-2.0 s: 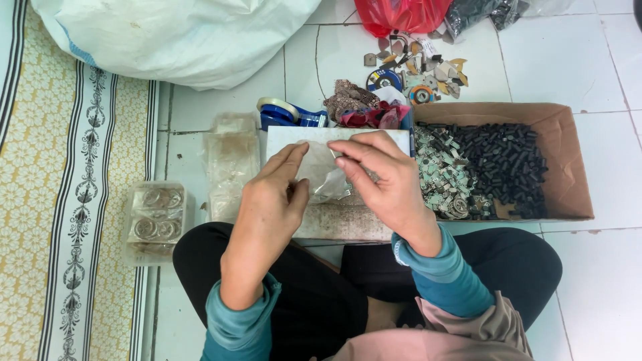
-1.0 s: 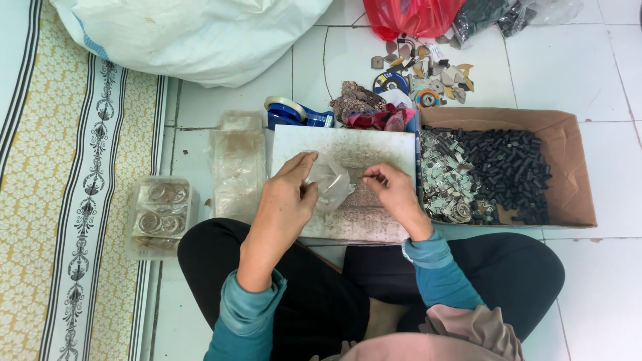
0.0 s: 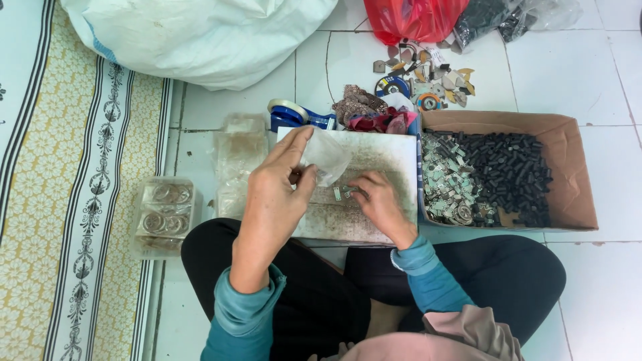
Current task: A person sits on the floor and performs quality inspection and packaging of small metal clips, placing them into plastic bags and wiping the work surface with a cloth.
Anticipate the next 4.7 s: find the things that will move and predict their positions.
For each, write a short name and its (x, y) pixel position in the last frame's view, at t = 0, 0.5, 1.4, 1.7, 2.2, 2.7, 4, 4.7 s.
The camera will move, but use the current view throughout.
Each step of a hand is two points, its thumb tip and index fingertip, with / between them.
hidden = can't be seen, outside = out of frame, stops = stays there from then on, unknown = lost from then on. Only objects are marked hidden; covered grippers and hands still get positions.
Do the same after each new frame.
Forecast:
small clear plastic bag: (323, 157) (330, 169) (316, 158) (325, 172) (326, 169) (340, 173) (338, 174) (348, 178)
small metal clip: (348, 191) (351, 193) (354, 152) hidden hidden hidden hidden hidden
small metal clip: hidden hidden hidden hidden (345, 190) (363, 163) hidden hidden
small metal clip: hidden hidden (352, 192) (352, 192) (352, 192) (352, 192) (355, 196) (360, 158)
left hand: (310, 170)/(311, 127) (312, 183)/(314, 142) (301, 177)/(297, 128) (310, 180)/(311, 144) (311, 180)/(312, 144) (323, 188)/(325, 148) (322, 185)/(323, 144) (332, 188)/(332, 150)
right hand: (352, 192)/(349, 185) (353, 196)/(355, 191) (361, 160)/(357, 150) (347, 195)/(343, 186) (348, 189)/(347, 185) (370, 167)/(365, 153) (356, 201)/(359, 196) (367, 157)/(361, 143)

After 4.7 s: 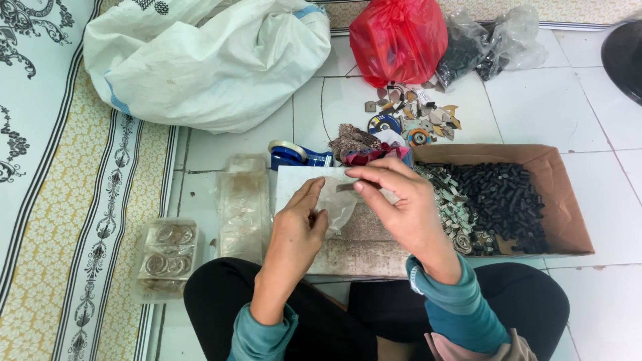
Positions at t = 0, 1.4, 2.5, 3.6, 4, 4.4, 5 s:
small clear plastic bag: (337, 206) (330, 194) (340, 210) (347, 256) stops
left hand: (322, 215)/(321, 180) (316, 201)/(317, 167) (306, 204)/(308, 193) (332, 227)/(334, 209) (331, 221)/(333, 205) (328, 222)/(332, 205) (328, 281)/(347, 251)
right hand: (352, 186)/(345, 173) (342, 183)/(344, 176) (357, 204)/(353, 201) (336, 246)/(334, 216) (352, 228)/(351, 207) (357, 226)/(353, 206) (392, 286)/(361, 256)

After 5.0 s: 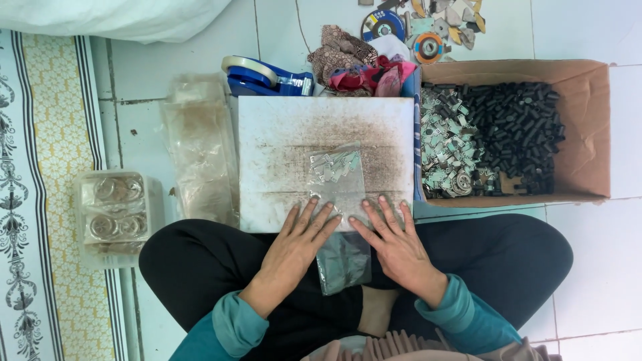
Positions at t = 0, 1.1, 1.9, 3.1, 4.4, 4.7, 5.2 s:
small clear plastic bag: (339, 216) (334, 180) (336, 186) (338, 191) (341, 184) stops
left hand: (312, 245)/(336, 214) (319, 211)/(314, 193) (313, 205)/(318, 182) (318, 217)/(325, 190) (350, 242)/(345, 196) (347, 243)/(344, 195) (340, 245)/(346, 193)
right hand: (385, 246)/(353, 217) (361, 198)/(361, 182) (356, 202)/(349, 186) (361, 209)/(351, 187) (370, 210)/(356, 198) (370, 227)/(376, 212) (363, 226)/(368, 215)

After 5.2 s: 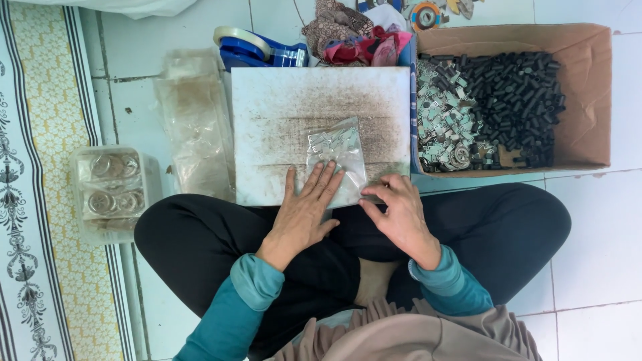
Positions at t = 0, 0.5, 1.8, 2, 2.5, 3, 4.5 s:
small clear plastic bag: (336, 161) (338, 161) (334, 161) (334, 162) (333, 152) (335, 151) (334, 146)
left hand: (336, 223)/(342, 170) (329, 207)/(343, 173) (325, 199)/(335, 180) (328, 196)/(334, 184) (316, 180)/(321, 174) (318, 169)/(317, 165) (328, 169)/(333, 157)
right hand: (359, 203)/(363, 192) (381, 191)/(376, 180) (358, 190)/(353, 185) (357, 184)/(353, 181) (352, 170)/(353, 166) (353, 165)/(357, 159) (347, 178)/(347, 159)

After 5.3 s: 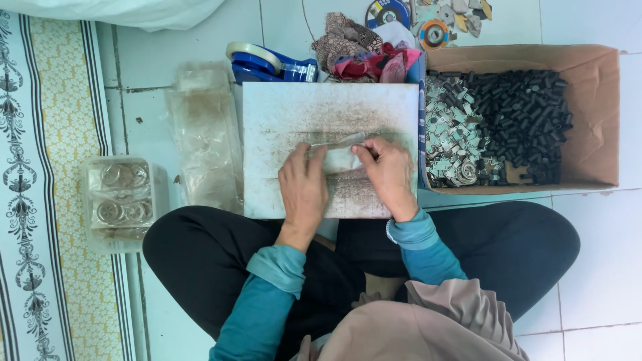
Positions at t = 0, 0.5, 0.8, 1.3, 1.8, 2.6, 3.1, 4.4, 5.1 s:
small clear plastic bag: (341, 155) (329, 147) (330, 153) (327, 156) (333, 155) (336, 156) (332, 155) stops
strip of clear tape: hidden hidden hidden hidden hidden (314, 59) (325, 63) (332, 145) (339, 138)
left hand: (321, 163)/(326, 144) (356, 183)/(344, 152) (355, 184)/(345, 152) (355, 184)/(348, 152) (356, 183)/(349, 151) (358, 187)/(348, 152) stops
right hand: (353, 150)/(362, 150) (346, 144)/(356, 139) (349, 124)/(353, 119) (311, 64)/(302, 61) (311, 65)/(311, 62) (322, 60)/(326, 65) (333, 71)/(337, 70) (342, 148)/(342, 144) (356, 133)/(362, 121)

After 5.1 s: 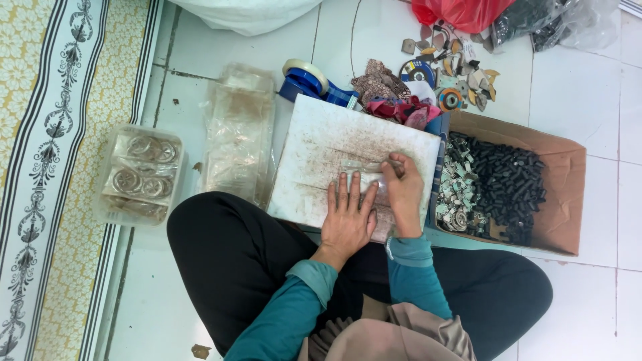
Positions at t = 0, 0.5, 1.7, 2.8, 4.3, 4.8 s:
small clear plastic bag: (365, 179) (368, 186) (194, 178) (143, 159) stops
pink and red cloth: (403, 111) (403, 111) (403, 111) (403, 111) (468, 112) (415, 173)
left hand: (374, 209)/(377, 181) (374, 205)/(372, 180) (216, 169)/(211, 162) (267, 167)/(265, 144) (331, 171)/(346, 169) (377, 165)/(396, 156)
right hand: (382, 164)/(387, 155) (382, 180)/(391, 174) (238, 172)/(227, 161) (268, 177)/(261, 163) (558, 117)/(466, 108) (431, 196)/(435, 150)

